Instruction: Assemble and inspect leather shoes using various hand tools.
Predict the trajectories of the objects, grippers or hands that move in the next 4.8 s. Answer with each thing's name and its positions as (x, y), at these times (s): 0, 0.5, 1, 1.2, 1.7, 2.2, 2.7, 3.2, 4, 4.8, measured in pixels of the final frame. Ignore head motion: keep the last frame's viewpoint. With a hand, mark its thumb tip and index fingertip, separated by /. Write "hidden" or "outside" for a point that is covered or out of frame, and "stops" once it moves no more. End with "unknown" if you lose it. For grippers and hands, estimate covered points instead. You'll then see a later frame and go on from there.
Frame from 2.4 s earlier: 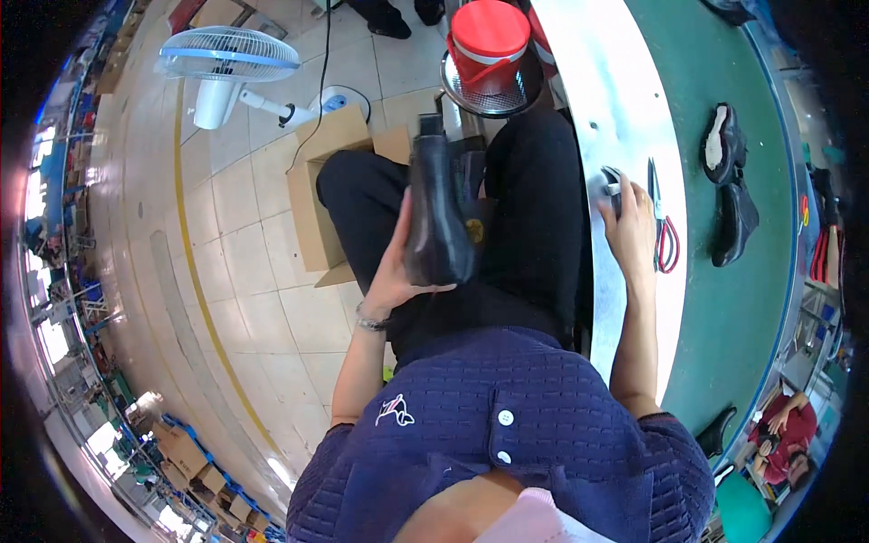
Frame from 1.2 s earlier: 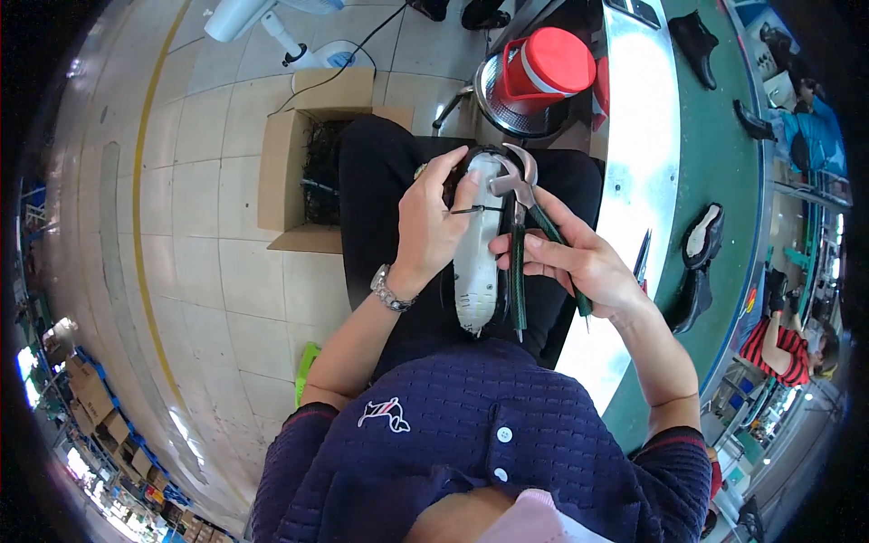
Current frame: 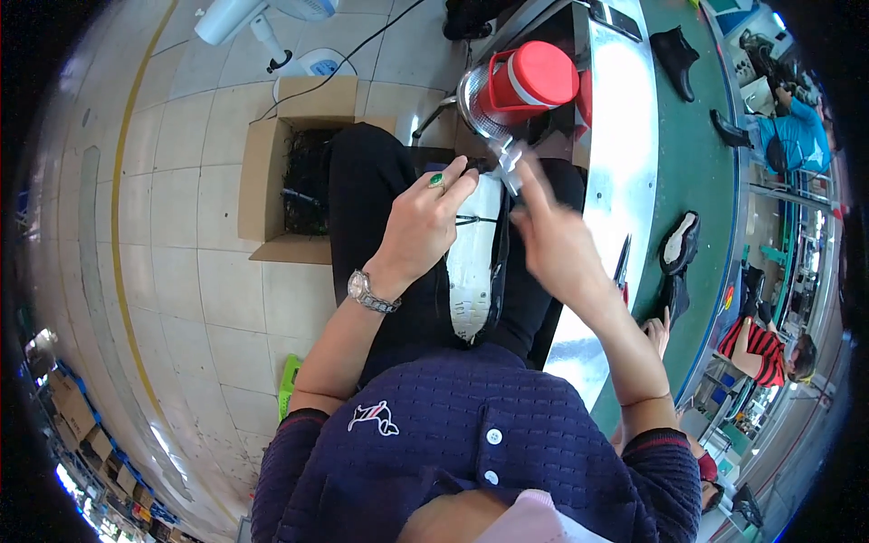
black leather ankle boot: (474, 251) (463, 254) (459, 254) (443, 255) (444, 256) (465, 258) (462, 250) (454, 250) (523, 202) (503, 192)
green-handled lasting pliers: (511, 170) (502, 175) (602, 209) (605, 219) (600, 226) (600, 226) (600, 226) (600, 226) (604, 209) (599, 227)
red-handled scissors: (622, 271) (622, 271) (622, 271) (622, 271) (600, 299) (536, 312) (525, 314) (572, 295) (620, 281) (620, 281)
black zip tie: (475, 219) (465, 219) (466, 223) (451, 222) (452, 224) (467, 224) (470, 226) (236, 217) hidden hidden
left hand: (447, 203)/(470, 175) (444, 197)/(461, 178) (440, 200)/(470, 171) (428, 205)/(468, 173) (431, 197)/(457, 168) (463, 228)/(466, 217) (459, 233)/(459, 228) (249, 199)/(262, 172) (549, 223)/(559, 175) (521, 233)/(537, 170)
right hand: (527, 219)/(530, 153) (520, 216)/(512, 148) (583, 228)/(607, 197) (593, 235)/(613, 220) (588, 314)/(594, 307) (566, 351)/(511, 351) (512, 330)/(504, 353) (543, 313)/(542, 315) (581, 215)/(602, 210) (572, 243)/(561, 201)

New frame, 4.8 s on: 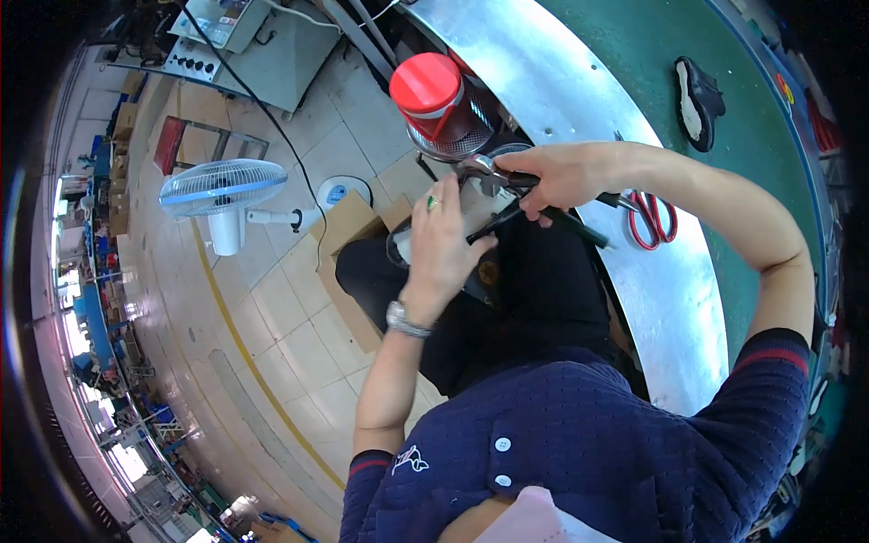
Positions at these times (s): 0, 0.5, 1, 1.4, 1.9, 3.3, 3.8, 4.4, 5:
black leather ankle boot: (472, 206) (486, 209) (488, 203) (496, 199) (497, 196) (488, 197) (484, 199) (458, 212) (473, 261)
green-handled lasting pliers: (523, 183) (513, 205) (482, 150) (503, 162) (472, 172) (449, 199) (433, 197) (414, 209) (443, 244)
left hand: (494, 234)/(458, 177) (494, 240)/(466, 190) (494, 225)/(468, 188) (500, 223)/(473, 186) (498, 220)/(475, 192) (462, 235)/(447, 200) (466, 235)/(451, 210) (457, 248)/(386, 205) (461, 306)/(402, 266)
right hand: (524, 214)/(497, 182) (539, 230)/(517, 182) (521, 189)/(499, 135) (523, 185)/(506, 134) (515, 199)/(485, 144) (502, 210)/(464, 164) (488, 217)/(451, 166) (467, 235)/(434, 184) (502, 249)/(468, 209)

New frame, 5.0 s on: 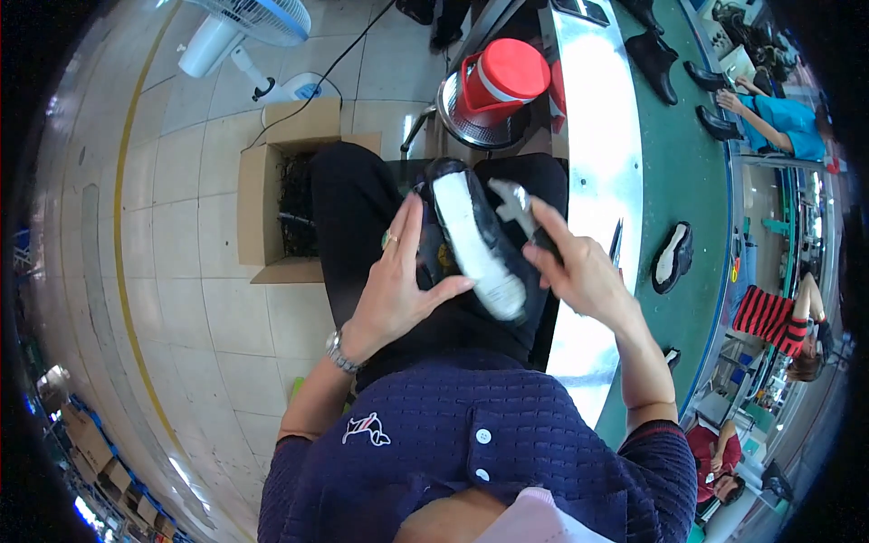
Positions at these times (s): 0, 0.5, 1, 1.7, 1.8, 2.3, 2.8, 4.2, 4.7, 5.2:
black leather ankle boot: (474, 240) (440, 241) (446, 246) (448, 251) (451, 251) (448, 241) (449, 246) (446, 244) (447, 242) (442, 250)
green-handled lasting pliers: (523, 217) (446, 263) (451, 272) (441, 188) (447, 195) (434, 221) (441, 248) (386, 344) (407, 309) (424, 205)
left hand: (466, 278)/(419, 203) (408, 263)/(404, 259) (414, 232)/(432, 213) (445, 227)/(438, 195) (448, 228)/(440, 196) (452, 255)/(434, 201) (434, 271)/(427, 217) (446, 326)/(419, 219) (443, 325)/(421, 222) (442, 278)/(434, 218)
right hand: (537, 251)/(533, 200) (493, 294)/(460, 245) (494, 302)/(457, 252) (491, 206)/(439, 161) (485, 216)/(441, 169) (485, 247)/(439, 198) (498, 269)/(449, 232) (470, 327)/(396, 312) (481, 316)/(410, 296) (467, 241)/(433, 186)

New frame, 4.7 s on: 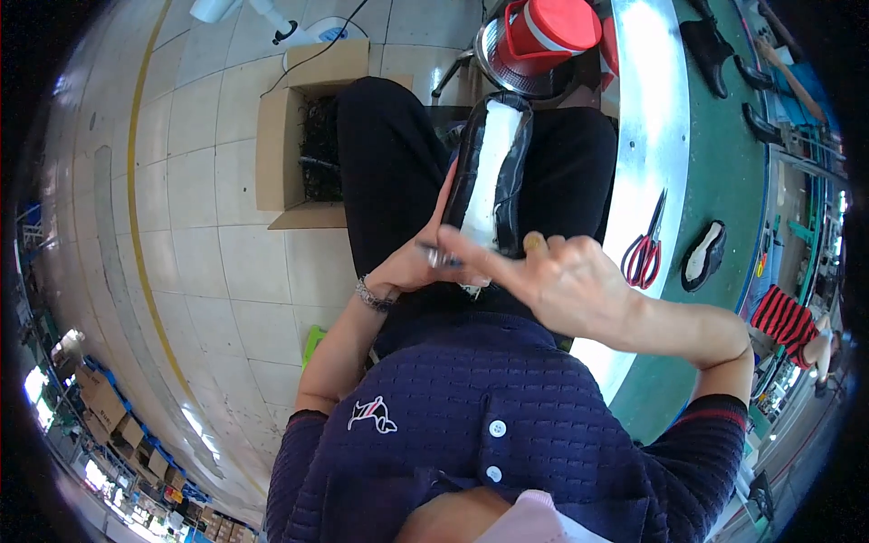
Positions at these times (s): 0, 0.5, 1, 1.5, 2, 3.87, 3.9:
black leather ankle boot: (487, 187) (481, 195) (505, 159) (498, 222) (569, 163) (738, 132) (738, 138)
green-handled lasting pliers: (448, 258) (475, 139) (646, 185) (645, 216) (698, 207) stops
left hand: (477, 278)/(458, 164) (482, 225)/(473, 161) (509, 261)/(471, 114) (489, 285)/(475, 169) (583, 240)/(566, 147) (754, 328)/(773, 289) (730, 309)/(764, 235)
right hand: (523, 271)/(448, 243) (515, 187)/(482, 121) (646, 197)/(644, 175) (635, 222)/(641, 216) (585, 272)/(583, 226) (791, 133)/(783, 125) (796, 142)/(786, 131)

